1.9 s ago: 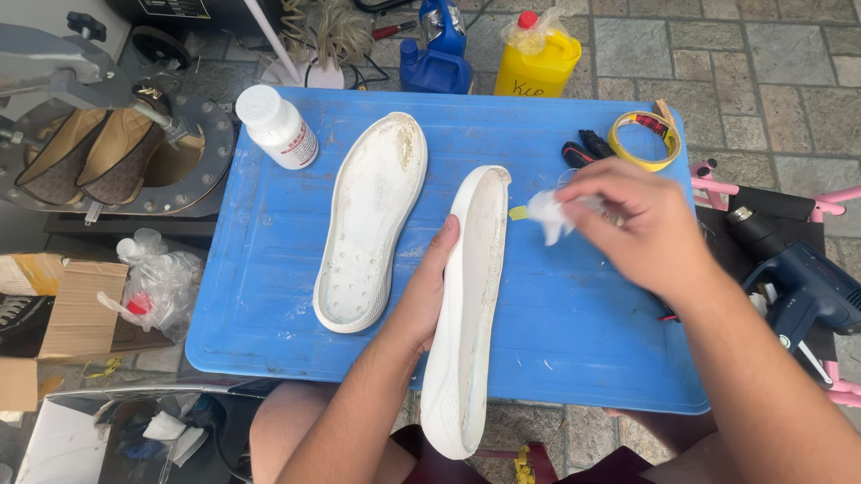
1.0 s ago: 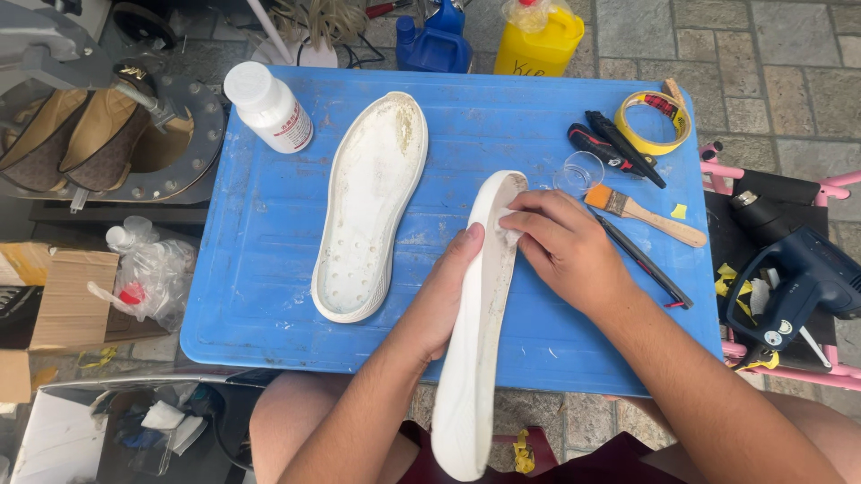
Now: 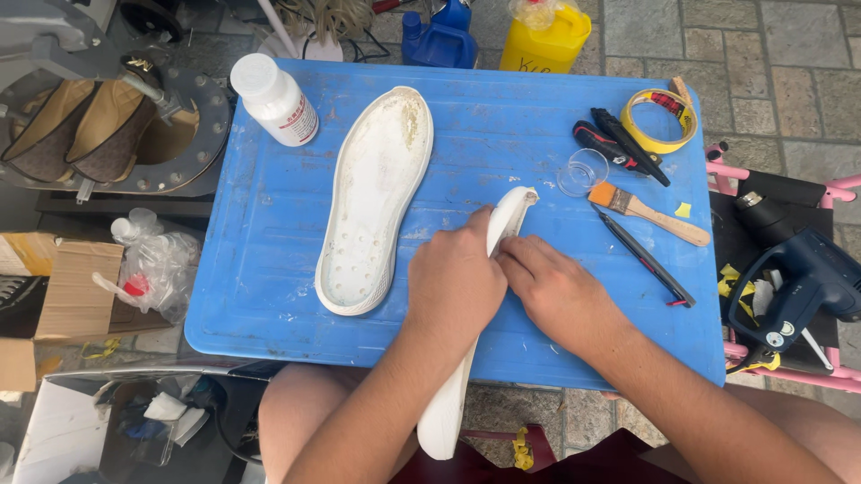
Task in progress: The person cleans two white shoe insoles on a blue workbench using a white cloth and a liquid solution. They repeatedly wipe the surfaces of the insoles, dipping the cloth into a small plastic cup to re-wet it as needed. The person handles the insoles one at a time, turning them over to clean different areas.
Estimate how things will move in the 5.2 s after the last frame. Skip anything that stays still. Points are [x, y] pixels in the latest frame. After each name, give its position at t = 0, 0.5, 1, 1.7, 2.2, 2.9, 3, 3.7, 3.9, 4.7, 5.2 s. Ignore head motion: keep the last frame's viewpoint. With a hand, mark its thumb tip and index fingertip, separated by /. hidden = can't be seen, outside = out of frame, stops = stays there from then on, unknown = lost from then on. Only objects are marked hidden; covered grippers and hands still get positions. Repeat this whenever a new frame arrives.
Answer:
white rubber shoe sole: [470, 336] [476, 337] [476, 338] [477, 330] [467, 314] [469, 317] [469, 316] [468, 315] [472, 313] [470, 312] [472, 255]
small white cloth: hidden hidden hidden [506, 263] [505, 236] [478, 310] [474, 320] [467, 342] [464, 350] [469, 340] [498, 232]
left hand: [485, 258]/[485, 211] [493, 262]/[495, 213] [492, 259]/[499, 214] [487, 259]/[494, 212] [489, 239]/[514, 192] [488, 243]/[482, 206] [484, 241]/[479, 204] [484, 242]/[478, 208] [478, 237]/[477, 207] [483, 237]/[474, 209] [474, 195]/[462, 187]
right hand: [520, 285]/[503, 262] [535, 266]/[518, 244] [522, 259]/[514, 242] [531, 283]/[507, 258] [512, 252]/[517, 233] [496, 290]/[502, 281] [475, 331]/[477, 314] [483, 316]/[487, 302] [464, 363]/[464, 351] [472, 349]/[470, 339] [501, 240]/[504, 225]

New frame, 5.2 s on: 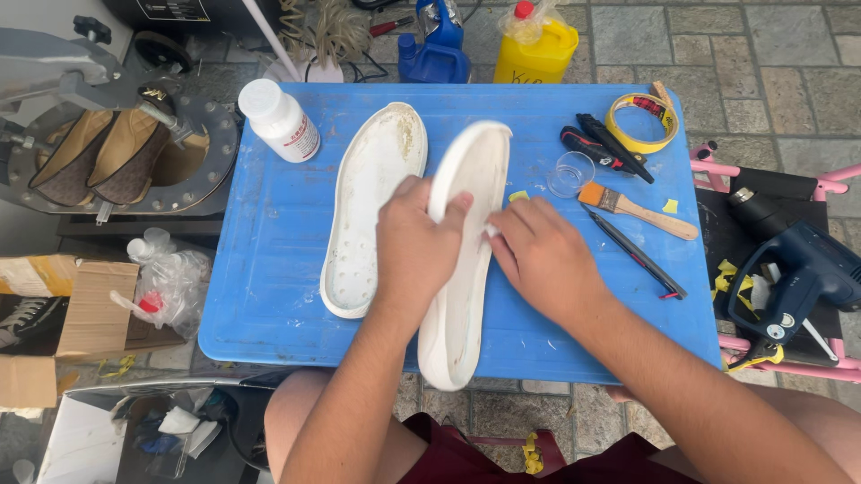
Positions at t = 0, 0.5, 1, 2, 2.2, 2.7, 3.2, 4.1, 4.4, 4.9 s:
white rubber shoe sole: [465, 255] [462, 243] [475, 246] [402, 199] [393, 218] [386, 265] [433, 274] [457, 282] stops
small white cloth: [490, 233] [483, 328] [484, 314] [479, 255] [476, 267] [498, 244] [509, 190] [495, 214] [477, 268] [473, 257]
left hand: [464, 198]/[454, 190] [450, 186]/[446, 181] [472, 192]/[466, 179] [415, 234]/[418, 140] [400, 245]/[422, 163] [419, 288]/[364, 185] [361, 219]/[432, 207] [460, 246]/[464, 226] [453, 241]/[458, 227] [451, 239]/[455, 233]
right hand: [493, 240]/[495, 225] [485, 342]/[488, 329] [490, 321]/[486, 301] [481, 261]/[480, 244] [472, 279]/[470, 271] [496, 242]/[488, 246] [502, 197]/[508, 190] [490, 221]/[496, 205] [474, 277]/[475, 260] [478, 268]/[481, 250]

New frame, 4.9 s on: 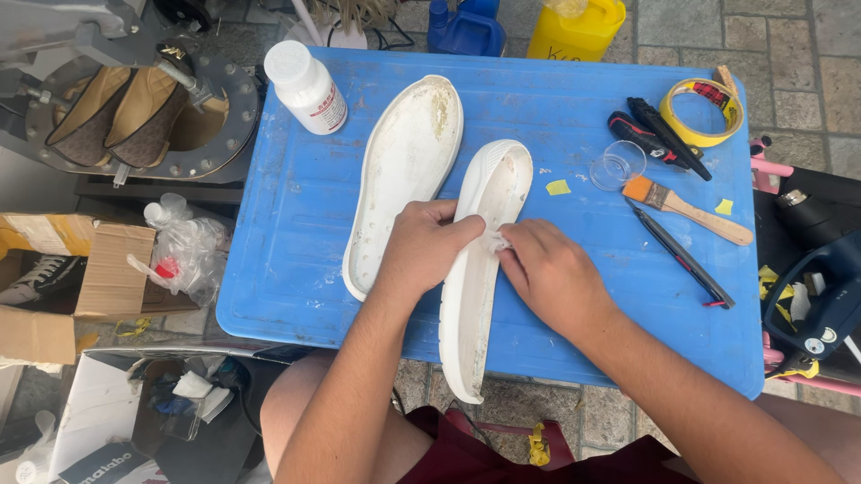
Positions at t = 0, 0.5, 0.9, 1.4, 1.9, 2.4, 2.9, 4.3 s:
white rubber shoe sole: [476, 269] [479, 264] [488, 211] [499, 207] [495, 210] [488, 212] [489, 213] [485, 203]
small white cloth: [498, 242] [474, 352] [512, 247] [514, 267] [516, 316] [515, 299] [515, 285] [630, 150]
left hand: [476, 223]/[480, 216] [475, 222]/[478, 220] [477, 191]/[482, 166] [490, 218]/[498, 156] [492, 220]/[490, 156] [488, 221]/[485, 161] [487, 228]/[484, 164] [492, 205]/[476, 133]
right hand: [502, 254]/[506, 235] [471, 363]/[467, 346] [526, 254]/[504, 238] [531, 266]/[507, 254] [510, 339]/[502, 320] [521, 305]/[516, 293] [524, 294]/[520, 282] [640, 161]/[640, 134]

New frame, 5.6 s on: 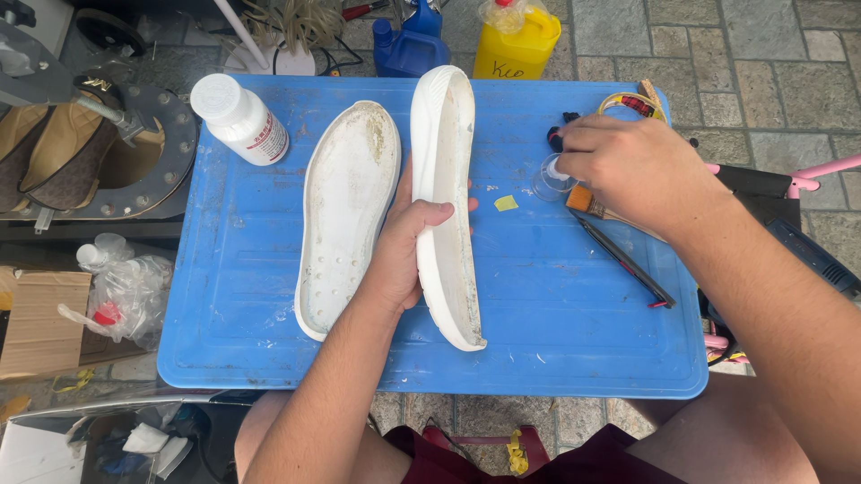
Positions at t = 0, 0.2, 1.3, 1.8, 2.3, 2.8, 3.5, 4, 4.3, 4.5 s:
small white cloth: [557, 169] [561, 168] [480, 292] [482, 330] [481, 292] [487, 292] [484, 282] [493, 292] [493, 308] [488, 312]
left hand: [446, 214]/[430, 141] [447, 213]/[432, 141] [451, 244]/[448, 150] [449, 258]/[430, 160] [452, 271]/[432, 166] [446, 274]/[429, 177] [454, 279]/[427, 179] [459, 297]/[433, 189] [453, 296]/[424, 177] [455, 290]/[423, 172]
right hand: [593, 176]/[569, 167] [592, 173]/[571, 168] [486, 305]/[478, 282] [483, 339]/[482, 326] [485, 302]/[485, 288] [485, 299]/[489, 285] [483, 283]/[495, 281] [489, 299]/[503, 297] [503, 318]/[492, 300] [503, 314]/[488, 297]

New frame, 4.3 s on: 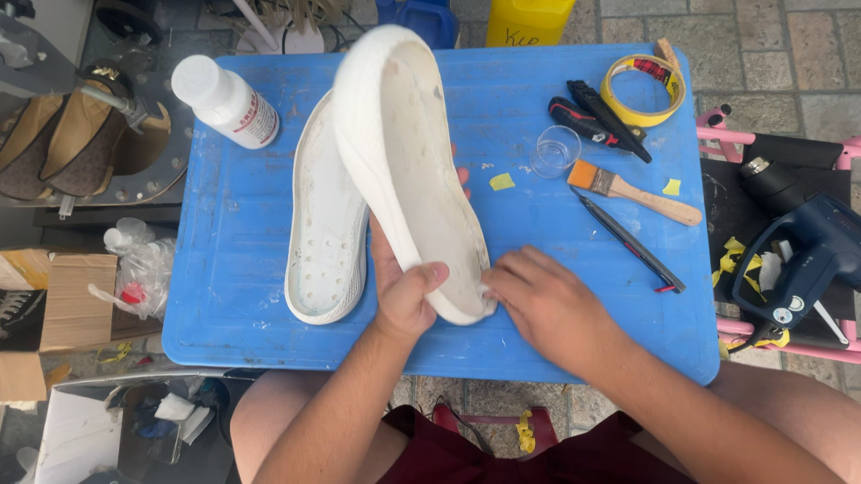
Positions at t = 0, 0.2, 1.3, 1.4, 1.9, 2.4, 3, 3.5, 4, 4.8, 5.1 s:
white rubber shoe sole: [414, 186] [415, 184] [425, 189] [425, 187] [427, 198] [429, 197] [438, 196] [442, 198] [436, 200] [459, 225] [440, 213]
small white cloth: [487, 289] [483, 293] [486, 302] [493, 301] [493, 305] [505, 303] [510, 288] [509, 317] [552, 252] [512, 292] [505, 321]
left hand: [439, 280]/[407, 155] [440, 274]/[405, 150] [455, 278]/[421, 173] [453, 277]/[419, 172] [451, 284]/[424, 185] [451, 285]/[420, 184] [458, 283]/[431, 179] [460, 279]/[424, 172] [444, 276]/[421, 153] [452, 250]/[451, 174] [436, 240]/[442, 164]
right hand: [498, 299]/[486, 281] [498, 295]/[482, 278] [495, 309]/[494, 289] [496, 316]/[493, 294] [494, 316]/[495, 300] [500, 310]/[505, 299] [509, 297]/[510, 287] [508, 322]/[509, 309] [549, 256]/[546, 245] [506, 300]/[505, 279] [498, 323]/[497, 306]

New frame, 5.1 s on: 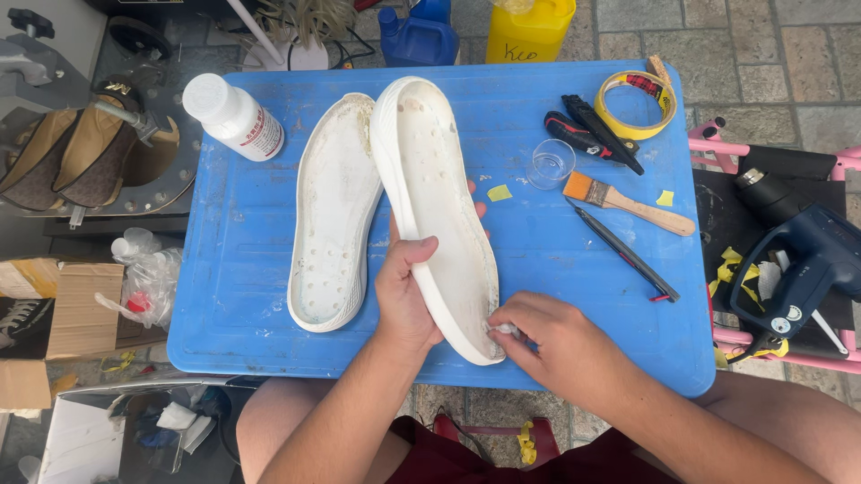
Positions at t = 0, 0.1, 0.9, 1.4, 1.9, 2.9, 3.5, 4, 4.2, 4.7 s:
white rubber shoe sole: [439, 223] [466, 246] [429, 218] [508, 293] [495, 258] [501, 288] [483, 267] [483, 272] [467, 260] [440, 230]
small white cloth: [503, 328] [513, 299] [503, 322] [531, 251] [528, 278] [503, 242] [456, 332] [465, 294] [466, 316] [470, 366]
left hand: [434, 249]/[441, 177] [449, 255]/[462, 192] [419, 239]/[425, 167] [482, 291]/[507, 244] [466, 258]/[497, 208] [460, 240]/[504, 255] [435, 226]/[509, 223] [435, 244]/[494, 243] [413, 230]/[486, 216] [381, 214]/[455, 190]
right hand: [496, 331]/[495, 314] [508, 303]/[507, 290] [493, 329]/[487, 317] [525, 259]/[527, 241] [534, 301]/[530, 260] [511, 257]/[504, 237] [456, 359]/[455, 347] [459, 310]/[460, 289] [453, 346]/[449, 328] [473, 376]/[463, 360]

